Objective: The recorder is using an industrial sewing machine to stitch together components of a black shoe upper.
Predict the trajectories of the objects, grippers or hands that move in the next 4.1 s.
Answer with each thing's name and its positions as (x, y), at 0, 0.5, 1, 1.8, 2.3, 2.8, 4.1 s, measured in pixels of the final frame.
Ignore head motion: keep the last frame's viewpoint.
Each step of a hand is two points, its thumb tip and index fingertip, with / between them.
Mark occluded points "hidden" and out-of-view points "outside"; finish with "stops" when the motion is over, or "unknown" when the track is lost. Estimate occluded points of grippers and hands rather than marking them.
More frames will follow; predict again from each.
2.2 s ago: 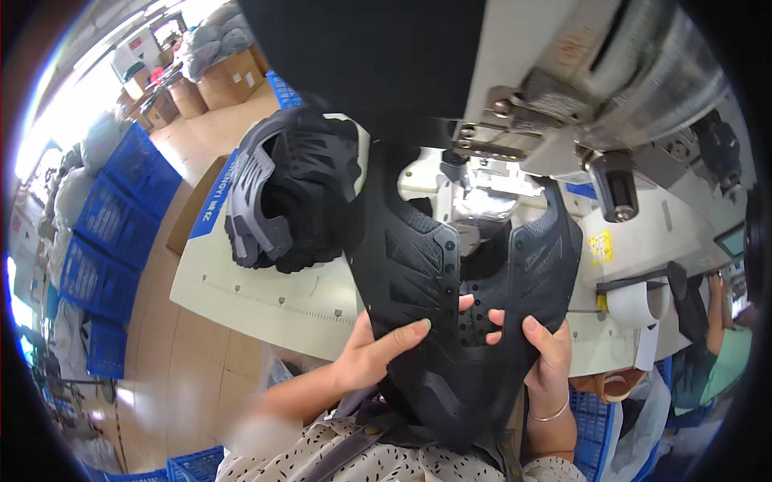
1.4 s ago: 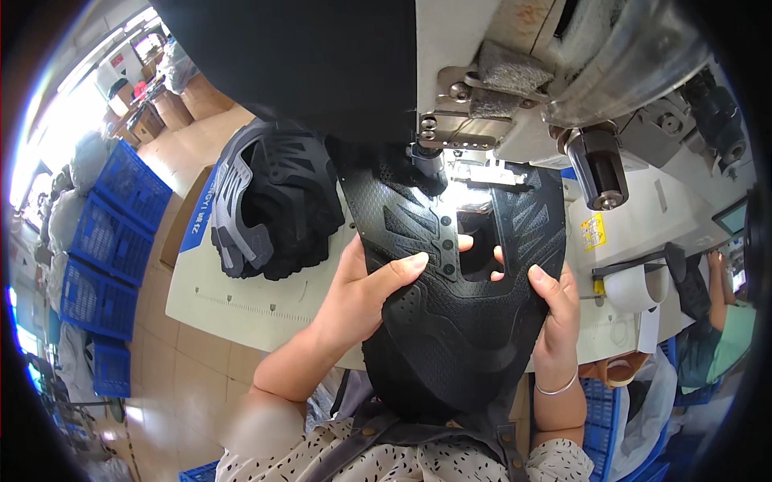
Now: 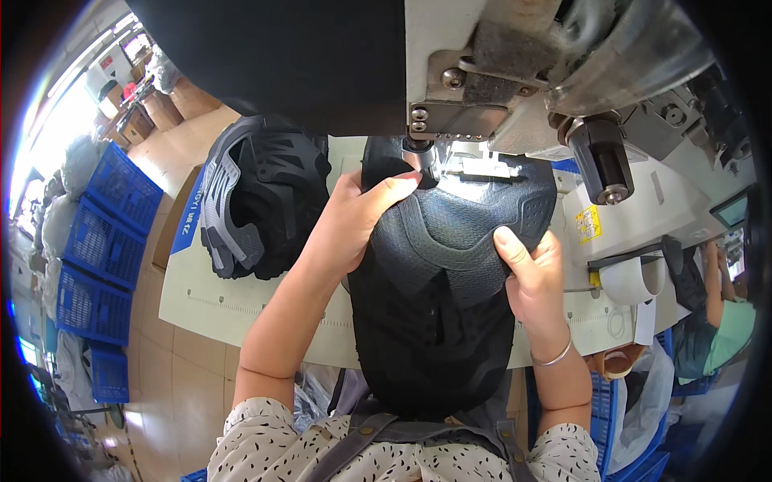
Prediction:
black shoe upper: (458, 211) (457, 214) (453, 219) (451, 230) (459, 224) (457, 220) (464, 218)
left hand: (407, 177)/(419, 176) (416, 213)/(425, 204) (411, 232)/(423, 224) (420, 193)/(433, 190) (419, 196)/(440, 194) (421, 192)/(439, 189) (414, 188)/(434, 176)
right hand: (502, 230)/(491, 222) (471, 258)/(463, 265) (438, 274)/(426, 274) (508, 271)/(497, 244) (511, 266)/(500, 239) (509, 264)/(498, 237) (508, 260)/(497, 231)

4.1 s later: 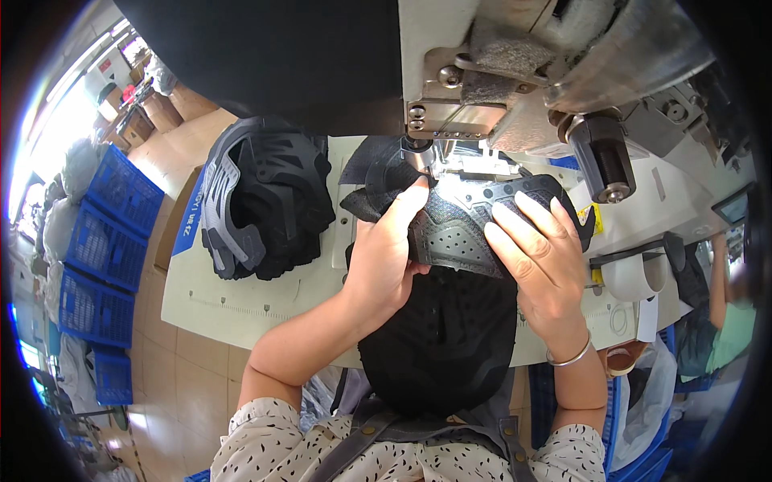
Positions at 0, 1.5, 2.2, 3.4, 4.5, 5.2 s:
black shoe upper: (464, 217) (461, 227) (433, 238) (441, 197) (248, 187) (268, 188)
left hand: (413, 187)/(434, 175) (420, 210)/(419, 247) (382, 276)/(398, 276) (374, 187)/(340, 192) (211, 209)/(208, 201) (232, 212)/(193, 180)
right hand: (509, 258)/(497, 229) (530, 237)/(533, 200) (526, 273)/(557, 228) (541, 209)/(532, 196) (511, 177)/(502, 168) (495, 317)/(531, 273)

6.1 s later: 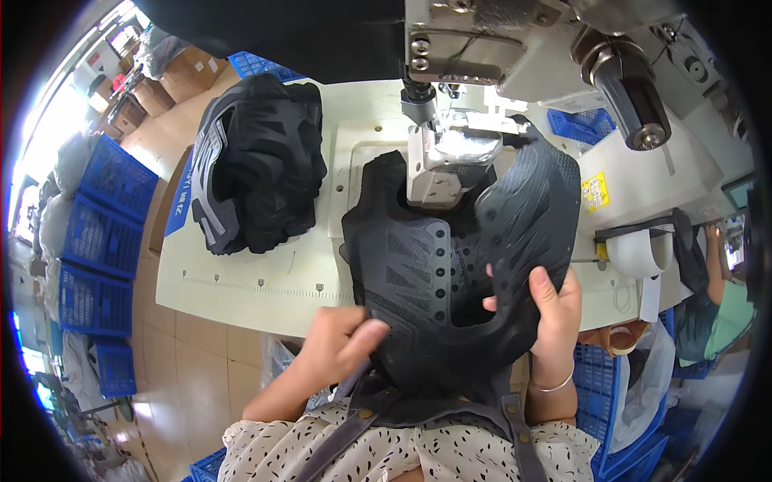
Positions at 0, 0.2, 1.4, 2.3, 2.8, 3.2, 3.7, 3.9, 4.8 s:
black shoe upper: (464, 295) (456, 294) (462, 207) (463, 175) (453, 179) (442, 191) (458, 188) stops
left hand: (392, 327)/(374, 325) (414, 312)/(429, 293) (414, 214)/(423, 232) (403, 151)/(415, 152) (453, 220)/(460, 230) (430, 200)/(432, 211) (422, 181)/(420, 188) (419, 177)/(417, 183) (410, 167)/(413, 183)
right hand: (539, 265)/(522, 249) (536, 249)/(509, 235) (535, 251)/(532, 219) (497, 221)/(483, 215) (445, 270)/(435, 275) (557, 183)/(557, 159) (564, 165)/(555, 137) (560, 164)/(551, 137) (555, 183)/(552, 151)

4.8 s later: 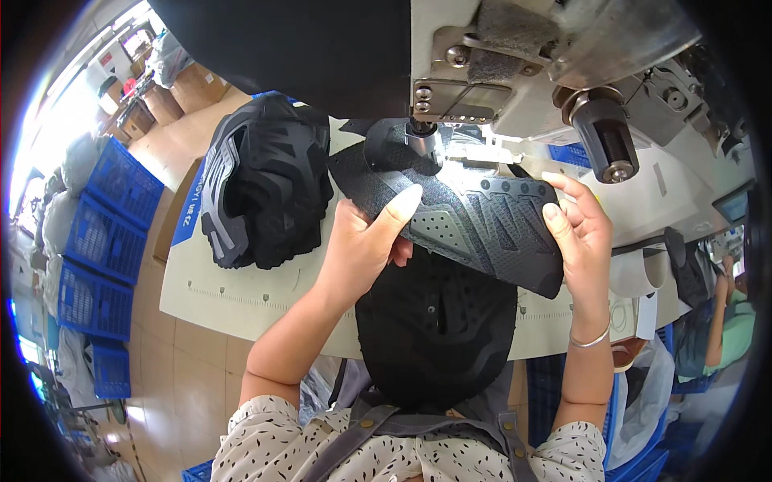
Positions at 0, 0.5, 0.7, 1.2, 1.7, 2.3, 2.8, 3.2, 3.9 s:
black shoe upper: (456, 211) (455, 217) (454, 216) (432, 231) (452, 211) (447, 182) (257, 136) (267, 176) (267, 176)
black shoe upper: (437, 317) (437, 317) (437, 317) (437, 317) (437, 317) (437, 317) (437, 317) (437, 317) (462, 313)
left hand: (412, 194)/(415, 209) (411, 205)/(408, 243) (444, 250)/(444, 263) (378, 247)/(388, 246) (382, 213)/(386, 213) (381, 159)/(384, 165) (213, 150)/(216, 145) (230, 205)/(186, 182) (401, 304)/(407, 303)
right hand: (549, 209)/(546, 177) (536, 225)/(539, 195) (520, 251)/(531, 219) (526, 275)/(545, 241) (544, 248)/(541, 236) (545, 203)/(537, 190) (506, 155)/(499, 146) (503, 257)/(513, 232) (527, 271)/(509, 255)

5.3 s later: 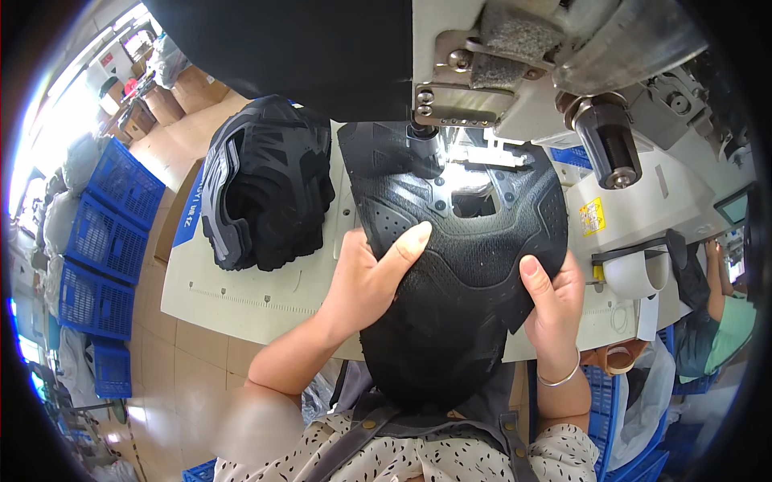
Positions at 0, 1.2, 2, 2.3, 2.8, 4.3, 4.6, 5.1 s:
black shoe upper: (461, 229) (455, 205) (442, 214) (453, 219) (459, 212) (459, 212) (451, 224) (442, 227)
left hand: (423, 228)/(427, 252) (445, 272)/(448, 264) (429, 220)/(431, 220) (430, 209)/(434, 212) (432, 201)/(431, 205) (417, 187)/(424, 202) (430, 214)/(438, 229) (402, 287)/(414, 284)
right hand: (528, 260)/(522, 243) (465, 259)/(454, 267) (539, 207)/(537, 182) (554, 199)/(553, 173) (548, 191)/(544, 166) (541, 212)/(543, 184) (528, 244)/(535, 214) (521, 271)/(547, 236)

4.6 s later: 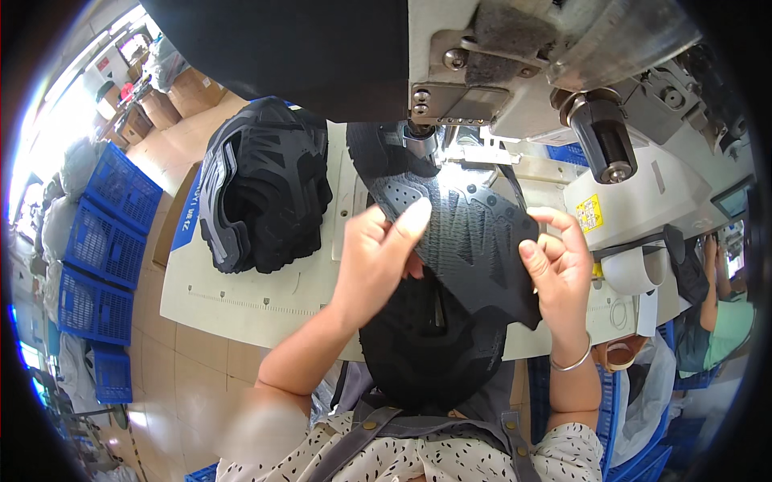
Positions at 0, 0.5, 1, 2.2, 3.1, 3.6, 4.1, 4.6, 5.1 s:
black shoe upper: (449, 223) (439, 226) (448, 220) (271, 138) (266, 180) stops
black shoe upper: (432, 331) (432, 331) (432, 331) (432, 331) (432, 331) (434, 303) (430, 309) (444, 278) (449, 255)
left hand: (427, 214)/(435, 228) (401, 286)/(412, 284) (382, 257)/(390, 256) (249, 135)/(236, 113) (407, 310)/(370, 237) (407, 308)/(373, 225) (396, 279)/(336, 209) (390, 241)/(403, 235) (393, 218)/(405, 213)
right hand: (525, 242)/(532, 211) (519, 268)/(545, 233) (538, 271)/(536, 249) (503, 138)/(492, 132) (504, 249)/(509, 236) (507, 237)/(511, 236) (493, 298)/(503, 257) (541, 242)/(529, 216) (540, 221)/(529, 199)

